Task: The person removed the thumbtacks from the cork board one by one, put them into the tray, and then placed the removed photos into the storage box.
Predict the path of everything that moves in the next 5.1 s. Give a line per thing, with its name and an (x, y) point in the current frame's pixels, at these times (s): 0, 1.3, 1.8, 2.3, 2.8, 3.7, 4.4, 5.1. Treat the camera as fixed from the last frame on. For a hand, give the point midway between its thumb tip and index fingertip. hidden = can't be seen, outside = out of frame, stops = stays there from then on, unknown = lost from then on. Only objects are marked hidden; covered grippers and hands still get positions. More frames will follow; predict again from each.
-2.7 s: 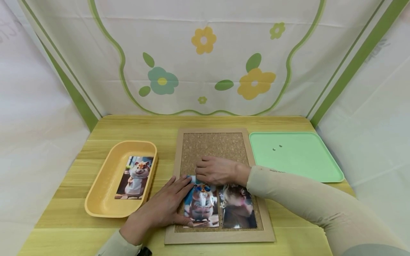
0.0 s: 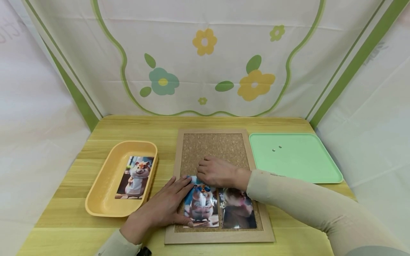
right hand: (200, 178) (198, 176) (199, 177) (200, 178) (199, 178) (200, 178) (209, 173) (238, 164)

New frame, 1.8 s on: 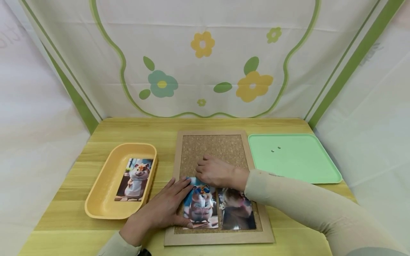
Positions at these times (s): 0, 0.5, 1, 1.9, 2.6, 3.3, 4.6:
right hand: (199, 178) (199, 179) (199, 179) (199, 179) (208, 174) (237, 164) (283, 157)

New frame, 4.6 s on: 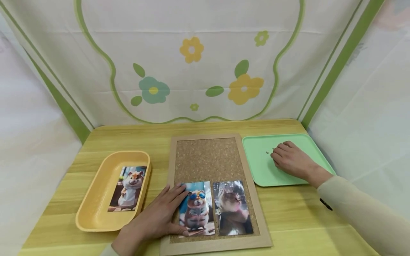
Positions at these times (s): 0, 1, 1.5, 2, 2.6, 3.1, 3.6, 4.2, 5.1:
right hand: (276, 158) (277, 157) (277, 157) (248, 164) (218, 189) (208, 203) stops

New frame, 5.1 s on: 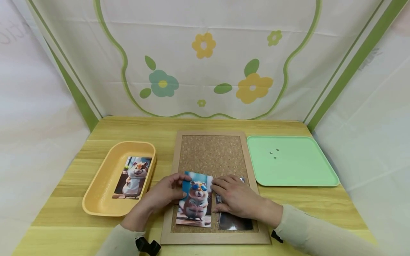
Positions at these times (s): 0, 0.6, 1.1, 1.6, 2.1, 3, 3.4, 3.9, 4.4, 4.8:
photo of hamster with sunglasses: (195, 199) (192, 184) (186, 183) (173, 181) (151, 171) (123, 168) (126, 172) (130, 171) (131, 172) (130, 175)
left hand: (188, 188) (182, 174) (175, 171) (163, 168) (143, 158) (115, 156) (119, 160) (122, 158) (123, 160) (124, 161)
right hand: (212, 198) (230, 192) stops

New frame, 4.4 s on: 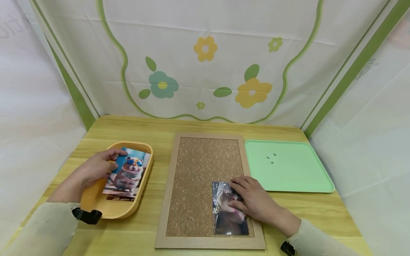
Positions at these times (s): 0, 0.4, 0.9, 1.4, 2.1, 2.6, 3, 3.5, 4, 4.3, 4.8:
left hand: (119, 160) (120, 162) (121, 163) (114, 162) (157, 167) (199, 189) (214, 200) (219, 212) unknown

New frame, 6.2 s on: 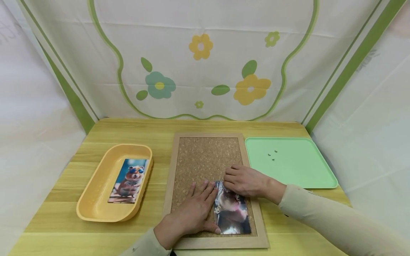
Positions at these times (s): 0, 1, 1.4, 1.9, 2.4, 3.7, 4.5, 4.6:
right hand: (228, 186) (228, 184) (228, 184) (228, 184) (228, 184) (231, 181) (251, 169) (255, 167)

